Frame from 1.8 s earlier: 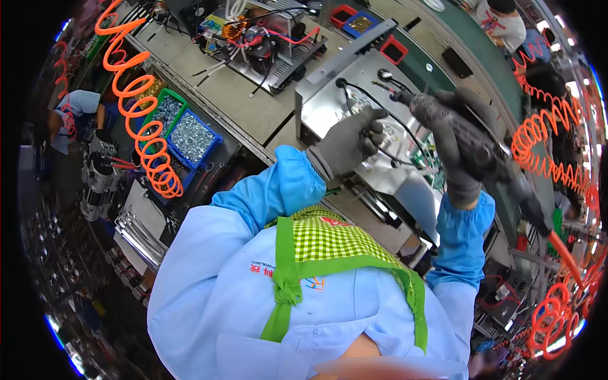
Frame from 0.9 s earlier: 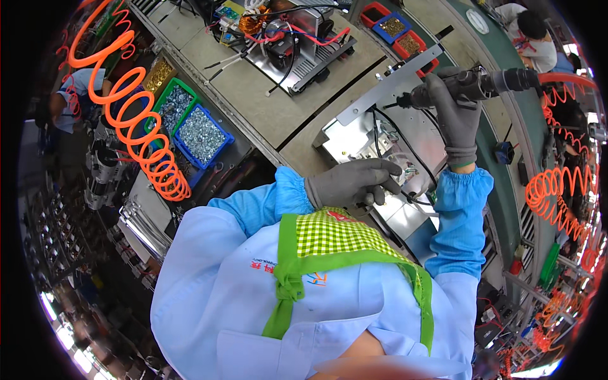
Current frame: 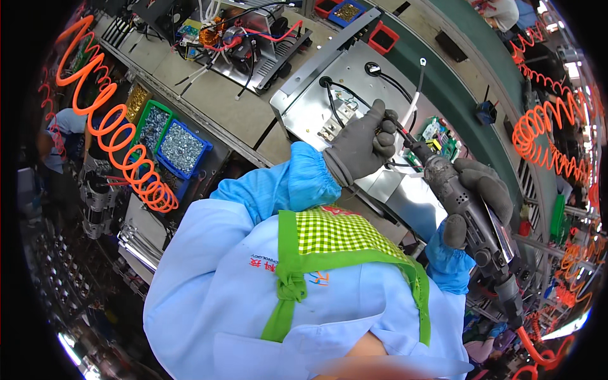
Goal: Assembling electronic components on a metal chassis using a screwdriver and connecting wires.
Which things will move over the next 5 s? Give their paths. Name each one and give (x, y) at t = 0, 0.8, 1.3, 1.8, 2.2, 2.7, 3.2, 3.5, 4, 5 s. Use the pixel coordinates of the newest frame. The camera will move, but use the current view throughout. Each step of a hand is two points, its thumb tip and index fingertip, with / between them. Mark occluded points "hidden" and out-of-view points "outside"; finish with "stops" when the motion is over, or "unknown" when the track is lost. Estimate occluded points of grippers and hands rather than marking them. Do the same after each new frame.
black pneumatic screwdriver: (467, 211) (486, 223) (491, 170) (487, 158) (485, 138) (518, 229) (505, 243) (524, 233) (498, 219) (533, 213)
left hand: (379, 101)/(393, 118) (398, 125)/(413, 139) (376, 164)/(384, 166) (379, 170)/(385, 174) (372, 155)/(391, 155) (419, 131)/(424, 144) (438, 125)/(444, 140) (433, 131)/(438, 142) (432, 133)/(441, 141) (499, 182)/(489, 178)
right hand: (450, 228)/(478, 180) (479, 222)/(507, 184) (472, 156)/(484, 136) (468, 143)/(480, 129) (459, 125)/(469, 116) (513, 222)/(541, 196) (507, 249)/(534, 223) (524, 217)/(541, 202) (485, 201)/(498, 193) (541, 234)/(550, 188)

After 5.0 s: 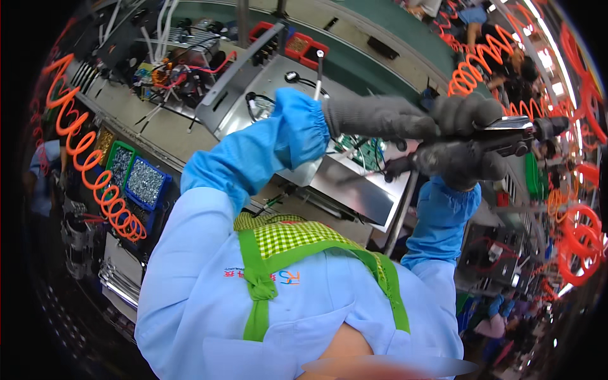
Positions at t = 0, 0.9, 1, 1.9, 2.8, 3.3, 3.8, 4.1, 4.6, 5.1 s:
black pneumatic screwdriver: (470, 147) (319, 132) (226, 74) outside (233, 14) (224, 15) (235, 43) (239, 44) (245, 40) (210, 29)
metal chassis with circuit board and wires: (309, 138) (309, 138) (309, 138) (279, 99) (279, 92) (279, 92) (315, 133) (321, 138) (327, 145) (326, 147)
left hand: (426, 135)/(422, 142) (302, 172)/(289, 128) (242, 118)/(215, 73) outside outside/(238, 2) (229, 6)/(231, 3) (238, 31)/(243, 33) (242, 33)/(247, 36) (250, 31)/(255, 33) (204, 11)/(213, 13)
right hand: (491, 166)/(478, 115) (297, 163)/(282, 153) (285, 153)/(277, 143) (290, 49)/(287, 47) (290, 53)/(292, 50) (312, 37)/(324, 31) (326, 82)/(330, 83) (333, 90)/(336, 90) (342, 96)/(343, 97) (332, 55)/(330, 46)

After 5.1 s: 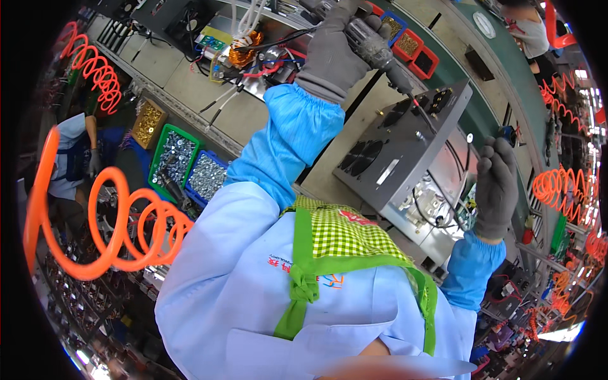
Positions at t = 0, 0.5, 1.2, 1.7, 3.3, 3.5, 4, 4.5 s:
black pneumatic screwdriver: (359, 36) (288, 119) (280, 150) (282, 151) (271, 75) (413, 177) (451, 302) (409, 318)
metal chassis with circuit board and wires: (423, 180) (423, 180) (423, 180) (423, 180) (423, 180) (423, 180) (423, 180) (426, 167)
left hand: (348, 0)/(366, 10) (265, 82)/(289, 86) (264, 118)/(282, 123) (272, 125)/(288, 127) (299, 83)/(301, 71) (443, 205)/(464, 115) (439, 323)/(455, 308) (436, 166)/(450, 144)
right hand: (499, 159)/(498, 142) (392, 225)/(392, 215) (365, 224)/(375, 219) (362, 221)/(371, 210) (377, 224)/(367, 209) (418, 286)/(453, 235) (439, 308)/(459, 300) (405, 321)/(412, 322)

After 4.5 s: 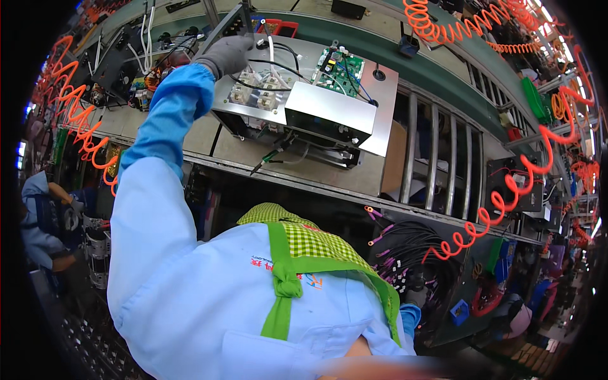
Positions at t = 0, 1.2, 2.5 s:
metal chassis with circuit board and wires: (295, 90) (299, 110) (308, 123)
left hand: (246, 61)/(251, 45) (269, 55)/(279, 48) (317, 40)/(324, 37)
right hand: (413, 289)/(422, 287) (304, 78)/(317, 78) (339, 107)/(354, 116)

